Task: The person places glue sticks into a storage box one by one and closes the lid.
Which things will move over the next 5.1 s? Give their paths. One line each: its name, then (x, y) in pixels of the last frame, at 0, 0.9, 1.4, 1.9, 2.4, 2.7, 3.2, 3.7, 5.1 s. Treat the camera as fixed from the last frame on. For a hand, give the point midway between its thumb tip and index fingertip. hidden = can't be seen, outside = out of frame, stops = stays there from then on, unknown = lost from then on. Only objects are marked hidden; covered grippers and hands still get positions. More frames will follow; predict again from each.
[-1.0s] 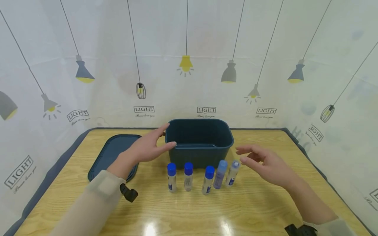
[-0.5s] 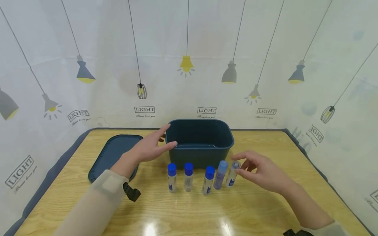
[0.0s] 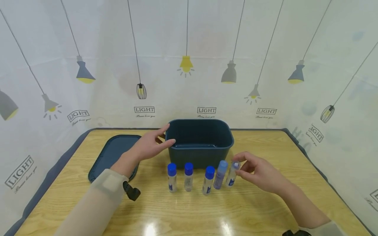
clear glue stick with transparent cap: (233, 174) (240, 141) (218, 128) (197, 133) (193, 138) (190, 137) (187, 137) stops
right hand: (232, 164) (240, 130) (219, 116) (197, 126) (192, 132) (190, 131) (189, 130) (189, 129) (216, 128)

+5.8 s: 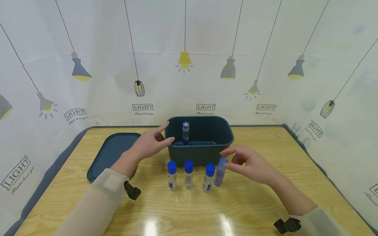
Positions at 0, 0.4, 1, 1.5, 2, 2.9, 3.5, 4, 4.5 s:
purple glue stick with light blue cap: (220, 172) (221, 172) (231, 163) (235, 144) (227, 120) (207, 128) (201, 130) (200, 133) (199, 133)
right hand: (222, 158) (222, 161) (231, 152) (238, 130) (232, 110) (207, 118) (201, 122) (201, 126) (200, 125)

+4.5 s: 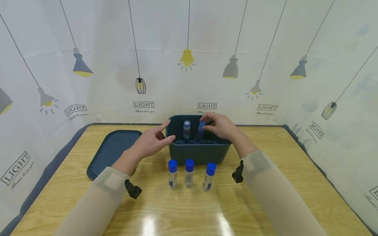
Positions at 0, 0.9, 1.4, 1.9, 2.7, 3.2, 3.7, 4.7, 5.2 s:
clear glue stick with blue cap: (209, 177) (209, 177) (209, 177) (209, 177) (209, 177) (209, 177) (210, 178) (220, 168) (223, 152)
right hand: (201, 124) (201, 123) (203, 119) (210, 113) (213, 156) (210, 167) (211, 168) (222, 157) (226, 139)

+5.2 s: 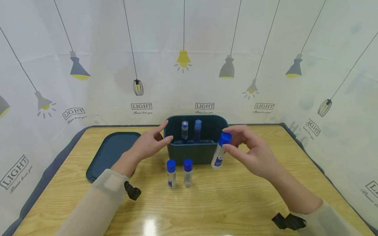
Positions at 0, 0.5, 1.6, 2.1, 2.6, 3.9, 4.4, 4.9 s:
clear glue stick with blue cap: (221, 151) (220, 123) (214, 127) (210, 129) (210, 131) stops
right hand: (223, 138) (226, 113) (213, 117) (210, 119) (210, 122) (210, 120) (212, 116) (220, 112)

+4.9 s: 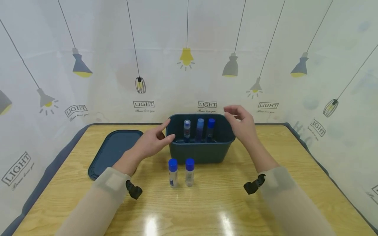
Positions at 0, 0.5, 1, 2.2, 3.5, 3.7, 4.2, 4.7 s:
clear glue stick with blue cap: (190, 172) (190, 172) (190, 172) (193, 170) (205, 128) (202, 129) (193, 129) (192, 135)
right hand: (223, 111) (213, 132) (196, 155) (194, 159) (211, 120) (206, 120) (196, 121) (192, 128)

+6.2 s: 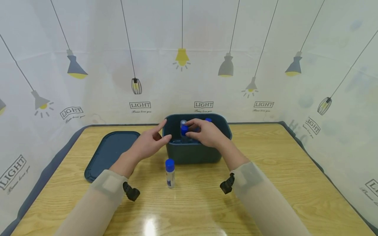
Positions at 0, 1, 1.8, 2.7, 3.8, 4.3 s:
clear glue stick with blue cap: (170, 174) (170, 174) (170, 174) (173, 173) (198, 127) (207, 122)
right hand: (186, 129) (180, 131) (167, 163) (173, 164) (204, 121) (211, 116)

